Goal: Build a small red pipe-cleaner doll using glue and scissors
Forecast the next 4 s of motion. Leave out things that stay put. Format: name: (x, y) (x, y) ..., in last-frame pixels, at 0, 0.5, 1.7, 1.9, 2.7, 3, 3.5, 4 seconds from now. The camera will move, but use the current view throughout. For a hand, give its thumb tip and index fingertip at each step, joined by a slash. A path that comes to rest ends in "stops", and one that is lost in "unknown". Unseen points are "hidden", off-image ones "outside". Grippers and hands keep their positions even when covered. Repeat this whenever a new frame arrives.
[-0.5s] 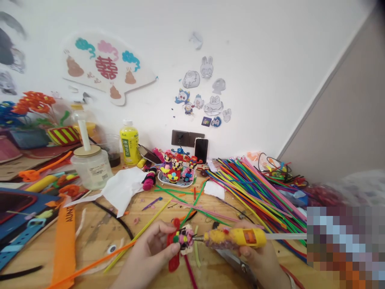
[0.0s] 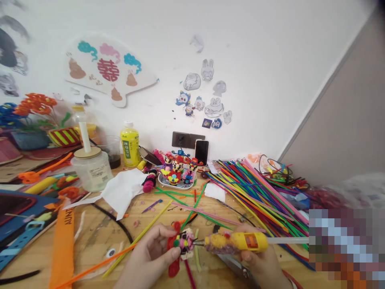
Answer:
small red pipe-cleaner doll: (182, 245) (178, 238) (179, 242) (186, 254) (193, 269) stops
yellow hot glue gun: (242, 242) (239, 225) (247, 218) stops
short black pipe-cleaner piece: hidden outside hidden hidden (209, 265) (209, 264) (208, 266) (207, 268)
left hand: (183, 248)/(174, 241) (182, 240)/(173, 235) (185, 243)/(175, 237) (191, 258)/(180, 249) (196, 273)/(185, 262) (196, 274)/(186, 263) (192, 273)/(186, 263) (192, 277)/(188, 265)
right hand: (244, 255)/(233, 242) (236, 228)/(237, 223) (214, 288)/outside (216, 262)/(215, 271) (216, 269)/(213, 272) (215, 270)/(211, 273) stops

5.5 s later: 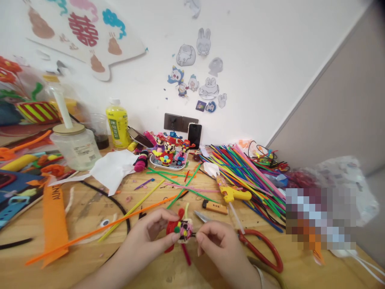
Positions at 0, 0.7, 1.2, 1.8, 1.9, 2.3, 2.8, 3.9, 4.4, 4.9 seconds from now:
small red pipe-cleaner doll: (180, 230) (180, 231) (177, 221) (176, 218) (175, 217) (175, 220) (172, 215) (172, 223) stops
orange lighter: (215, 207) (215, 207) (212, 206) (213, 197) (216, 196) (207, 218) (208, 218) (207, 227) stops
short black pipe-cleaner piece: (193, 234) (193, 234) (191, 222) (189, 215) (189, 213) (190, 214) hidden hidden hidden hidden
left hand: (180, 236)/(177, 224) (180, 238)/(176, 225) (178, 228)/(171, 214) (177, 224)/(170, 210) (176, 223)/(170, 210) (177, 228)/(172, 216) (179, 221)/(169, 208) (180, 220)/(175, 215) (180, 220)/(176, 217) (180, 223)/(177, 219)
right hand: (197, 235)/(198, 250) (198, 236)/(199, 252) (212, 215)/(209, 206) (217, 205)/(210, 197) (218, 204)/(212, 193) (209, 218)/(197, 215) (208, 214)/(200, 223) (205, 222)/(207, 236) (204, 222)/(207, 234) (203, 221)/(205, 232)

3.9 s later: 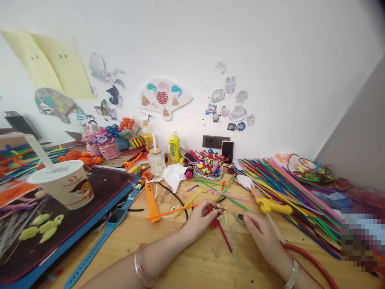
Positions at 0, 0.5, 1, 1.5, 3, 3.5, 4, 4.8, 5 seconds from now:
pale yellow pipe-cleaner flower: hidden hidden hidden (136, 235) (155, 204) (143, 209) (134, 229) (146, 216) (146, 216)
left hand: (222, 211)/(218, 209) (222, 212)/(218, 211) (221, 215)/(219, 212) (219, 214)/(220, 212) (163, 196)/(151, 205) (154, 201)/(143, 213) (136, 226)/(138, 223) (213, 220)/(214, 209) (217, 218)/(218, 209)

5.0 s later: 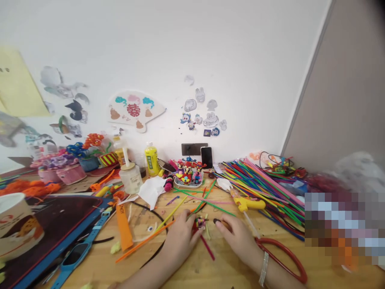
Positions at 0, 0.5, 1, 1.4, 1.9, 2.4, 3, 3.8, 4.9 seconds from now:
small red pipe-cleaner doll: (199, 224) (200, 236) (194, 229) (194, 228) (194, 231) (194, 231) (195, 227) (187, 224) (192, 230)
orange lighter: (220, 224) (220, 220) (216, 221) (214, 226) (212, 228) (211, 228) (214, 224) (208, 239) (208, 239)
short black pipe-cleaner piece: hidden hidden (204, 227) (205, 225) (205, 227) (206, 228) (208, 232) (198, 231) (203, 236)
left hand: (197, 230)/(198, 219) (194, 238)/(198, 234) (194, 234)/(199, 228) (192, 235)/(194, 229) (193, 236)/(194, 230) (193, 238)/(194, 231) (193, 235)/(194, 225) (194, 229)/(189, 218) (198, 233)/(193, 225)
right hand: (216, 222)/(221, 232) (218, 221)/(223, 230) (217, 223)/(223, 233) (218, 228)/(226, 240) (217, 231)/(224, 243) (216, 231)/(223, 243) (217, 226)/(226, 238) (222, 221)/(223, 223) (206, 239)/(205, 240)

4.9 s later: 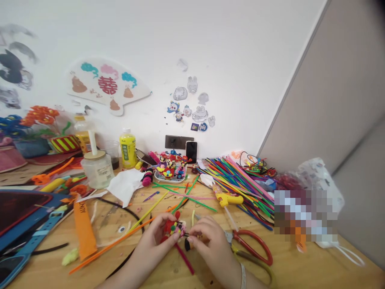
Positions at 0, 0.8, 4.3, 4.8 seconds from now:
small red pipe-cleaner doll: (174, 229) (170, 224) (166, 210) (170, 221)
scissors with red and yellow handles: (230, 236) (230, 236) hidden (219, 228)
short black pipe-cleaner piece: (185, 234) (183, 226) hidden hidden
left hand: (181, 232)/(176, 223) (178, 225)/(169, 222) (168, 215)/(166, 203) (173, 224)/(177, 210)
right hand: (188, 237)/(188, 239) (213, 229)/(212, 218) unknown

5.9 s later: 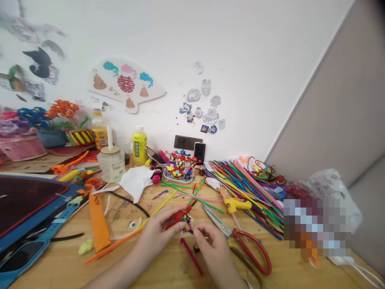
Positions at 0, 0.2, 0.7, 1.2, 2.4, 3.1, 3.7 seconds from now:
small red pipe-cleaner doll: (182, 220) (183, 221) (184, 221) (186, 221) (189, 223) (191, 227) (185, 226)
left hand: (185, 223)/(189, 209) (186, 224)/(189, 210) (186, 220)/(182, 213) (183, 221)/(186, 208) (190, 229)/(186, 234) (192, 230)/(189, 236) (192, 229)/(189, 230)
right hand: (193, 230)/(191, 237) (191, 231)/(193, 240) (194, 230)/(189, 232) (194, 230)/(190, 235) (198, 226)/(195, 227) (201, 225)/(195, 228) (195, 233)/(188, 233)

